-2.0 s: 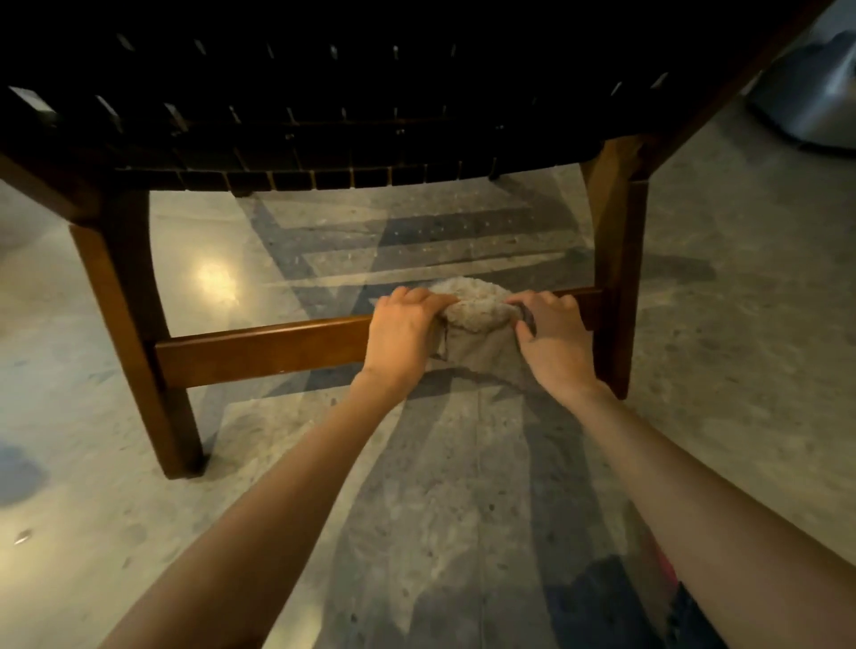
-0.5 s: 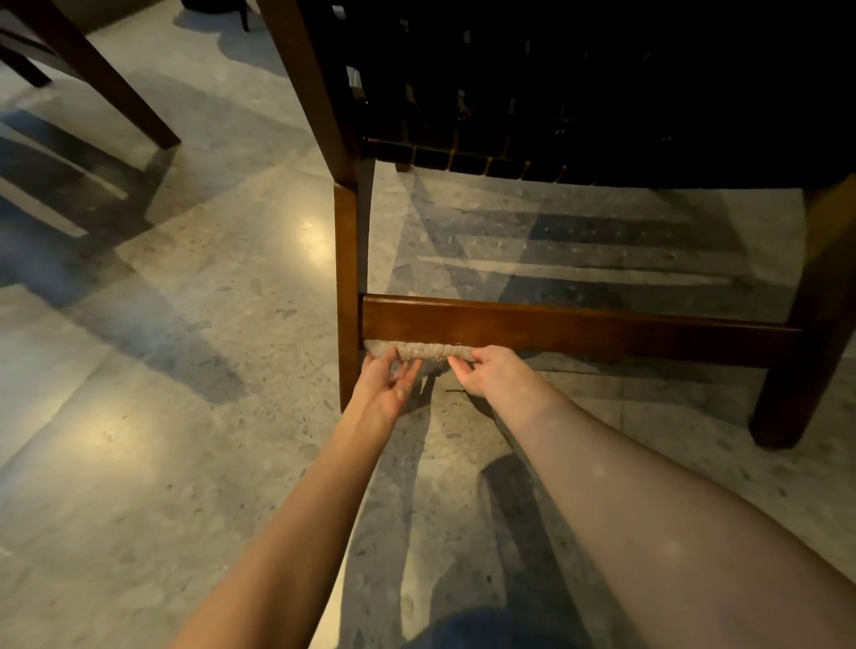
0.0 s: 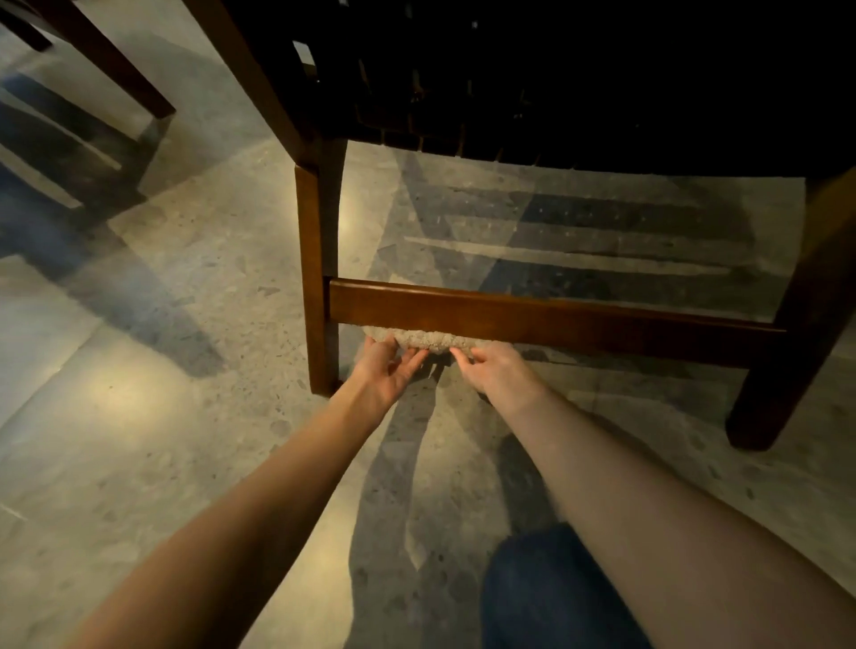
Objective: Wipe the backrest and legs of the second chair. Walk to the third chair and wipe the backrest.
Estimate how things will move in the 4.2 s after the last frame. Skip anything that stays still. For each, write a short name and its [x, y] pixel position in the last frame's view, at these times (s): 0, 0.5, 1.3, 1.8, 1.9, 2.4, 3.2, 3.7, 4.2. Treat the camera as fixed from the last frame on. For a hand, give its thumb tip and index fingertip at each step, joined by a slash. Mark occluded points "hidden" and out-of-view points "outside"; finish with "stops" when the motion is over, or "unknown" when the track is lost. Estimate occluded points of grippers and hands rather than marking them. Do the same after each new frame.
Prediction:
beige cleaning cloth: [428, 340] [622, 361] [673, 325] [601, 270] [551, 269] [360, 173] hidden hidden hidden
right hand: [455, 349]/[462, 366] [657, 371]/[649, 370] [728, 327]/[724, 298] [668, 262]/[659, 214] [614, 252]/[614, 209] [434, 153]/[454, 85] unknown

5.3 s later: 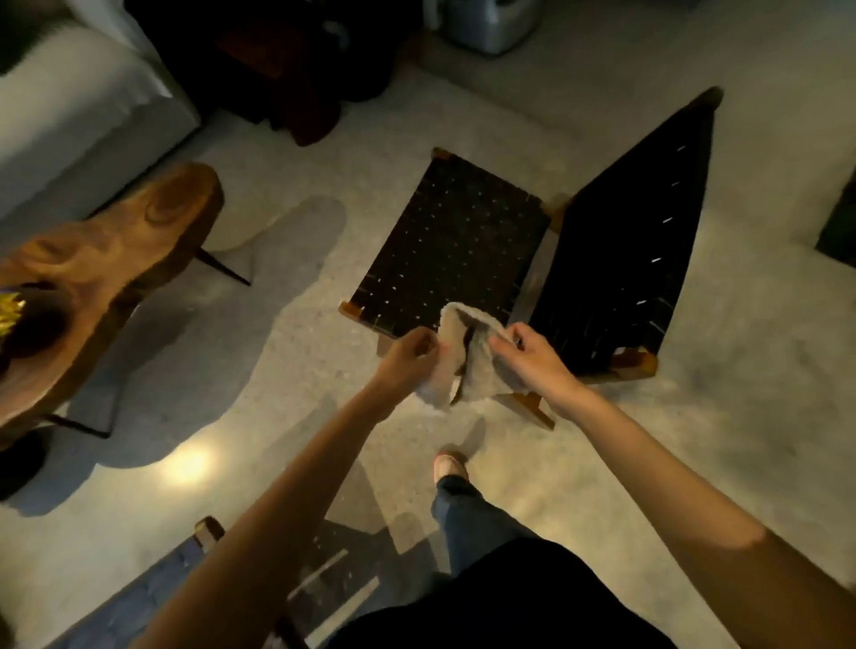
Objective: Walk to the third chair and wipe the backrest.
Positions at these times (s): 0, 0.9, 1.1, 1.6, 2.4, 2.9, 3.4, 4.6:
beige cleaning cloth: [467, 355] [521, 248] [499, 244] [497, 281] [631, 322] [591, 335] [533, 354] [523, 351]
left hand: [441, 344]/[449, 342] [486, 259]/[501, 255] [485, 230]/[498, 231] [472, 277]/[523, 255] [642, 320]/[654, 291] [592, 330]/[607, 317] [529, 342]/[543, 333] [532, 344]/[536, 337]
right hand: [486, 333]/[489, 346] [561, 220]/[571, 216] [538, 241]/[577, 269] [494, 307]/[524, 296] [633, 341]/[646, 346] [583, 344]/[590, 349] [523, 357]/[520, 358] [527, 363]/[530, 361]

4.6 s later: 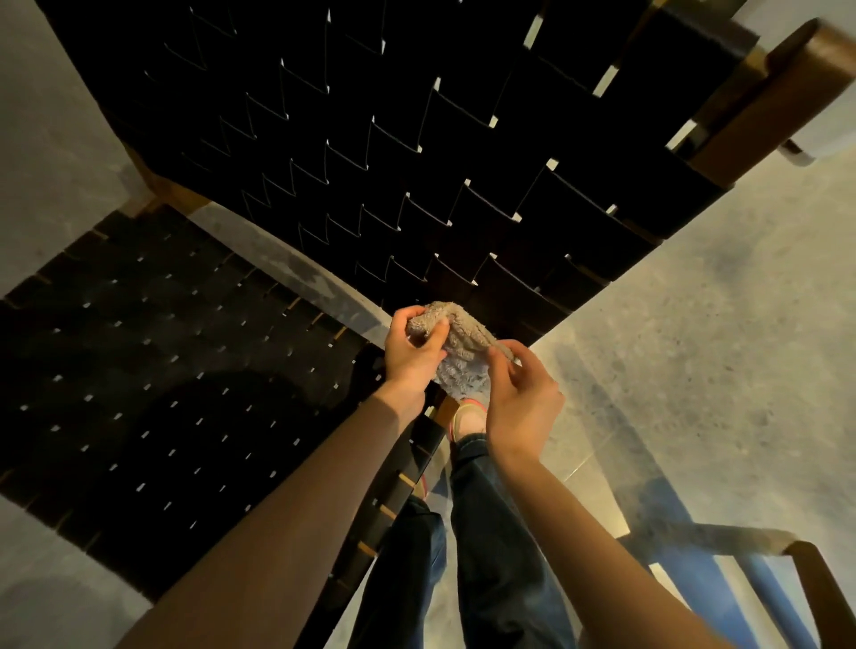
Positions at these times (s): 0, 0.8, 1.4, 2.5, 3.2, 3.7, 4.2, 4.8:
beige cleaning cloth: [460, 343] [523, 36] [423, 180] [363, 287] [372, 33] [334, 228] [344, 248] [495, 142]
left hand: [445, 321]/[431, 307] outside [404, 162]/[391, 133] [355, 277]/[343, 264] outside [317, 215]/[307, 202] [330, 231]/[318, 215] [467, 120]/[445, 90]
right hand: [496, 345]/[491, 338] [606, 1]/outside [446, 213]/[446, 180] [387, 304]/[387, 282] [421, 0]/outside [359, 239]/[351, 218] [367, 256]/[362, 243] [563, 135]/[527, 126]

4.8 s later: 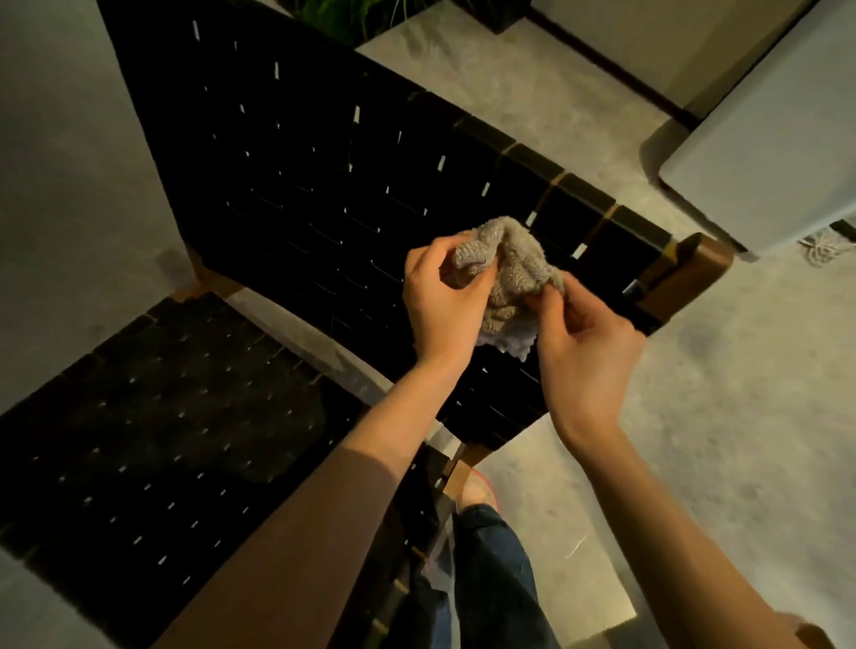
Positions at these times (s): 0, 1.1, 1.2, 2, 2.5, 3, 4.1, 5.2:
beige cleaning cloth: [508, 278] [518, 643] outside [491, 470] [508, 447] [605, 426] [525, 430] [493, 407]
left hand: [487, 260]/[471, 239] [462, 575]/[456, 541] [462, 599]/[458, 563] [453, 475]/[453, 442] [448, 478]/[445, 445] [496, 444]/[504, 407] [501, 453]/[499, 423] [489, 463]/[481, 431]
right hand: [557, 281]/[531, 273] [567, 583]/[547, 580] [578, 613]/[573, 591] [487, 462]/[490, 442] [501, 455]/[518, 423] [575, 428]/[623, 386] [526, 432]/[532, 400] [499, 398]/[510, 384]

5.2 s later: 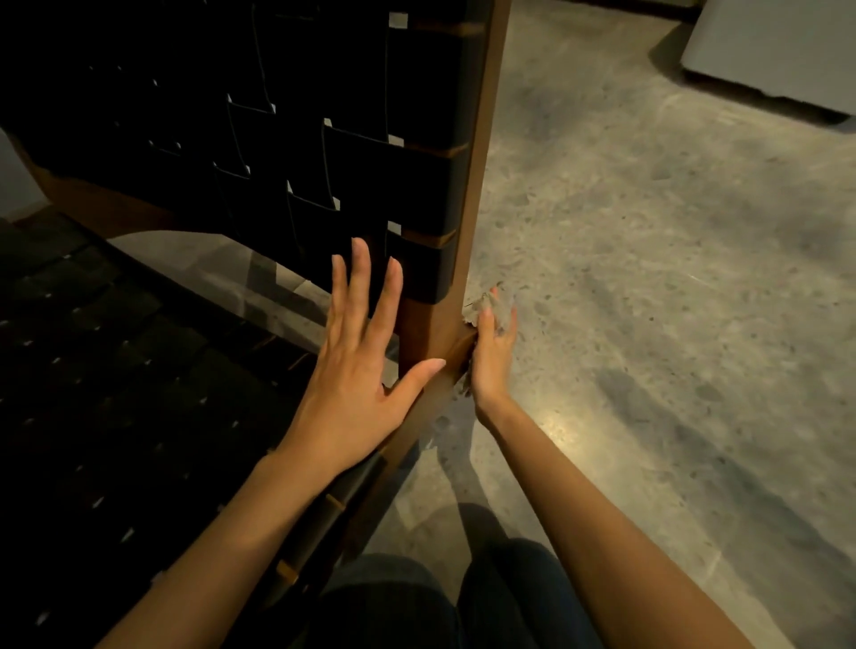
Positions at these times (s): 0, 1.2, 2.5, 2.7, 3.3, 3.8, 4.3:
beige cleaning cloth: [481, 328] [403, 433] [422, 441] [352, 567] outside outside outside
left hand: [443, 359]/[391, 256] [230, 528]/[227, 438] outside outside outside unknown
right hand: [485, 305]/[505, 288] [364, 478]/[354, 411] [386, 465]/[439, 404] [295, 604]/[317, 522] outside unknown

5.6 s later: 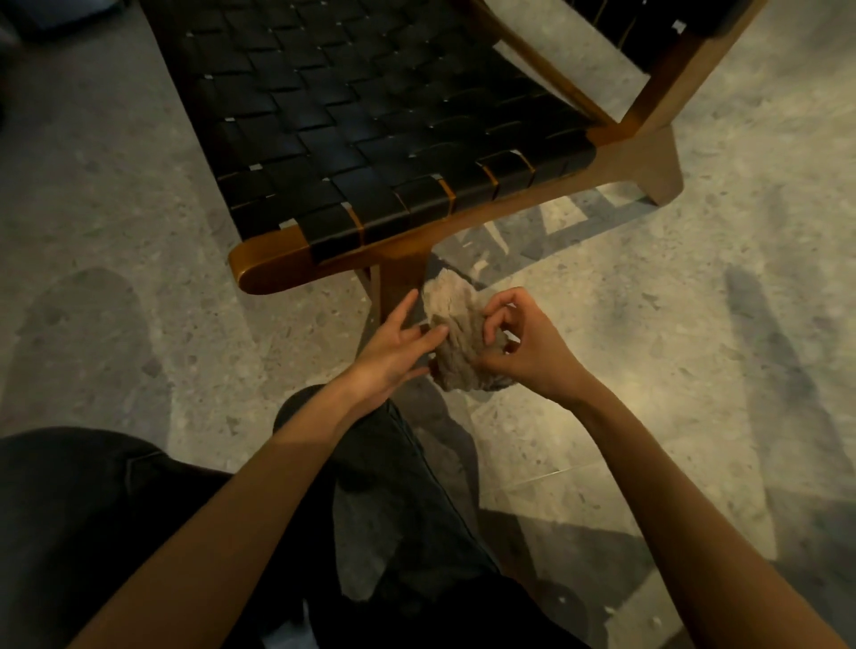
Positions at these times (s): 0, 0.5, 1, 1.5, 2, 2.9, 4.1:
beige cleaning cloth: [461, 332] [429, 330] [397, 284] [392, 307] [392, 350] [399, 292] [407, 357]
left hand: [450, 332]/[416, 288] [397, 331]/[390, 315] [388, 280]/[357, 255] [384, 312]/[373, 289] [384, 354]/[378, 352] [386, 297]/[374, 278] [398, 342]/[385, 341]
right hand: [475, 357]/[483, 314] [458, 321]/[460, 311] [419, 267]/[431, 247] [411, 306]/[414, 281] [400, 341]/[393, 325] [421, 282]/[416, 269] [418, 337]/[430, 328]

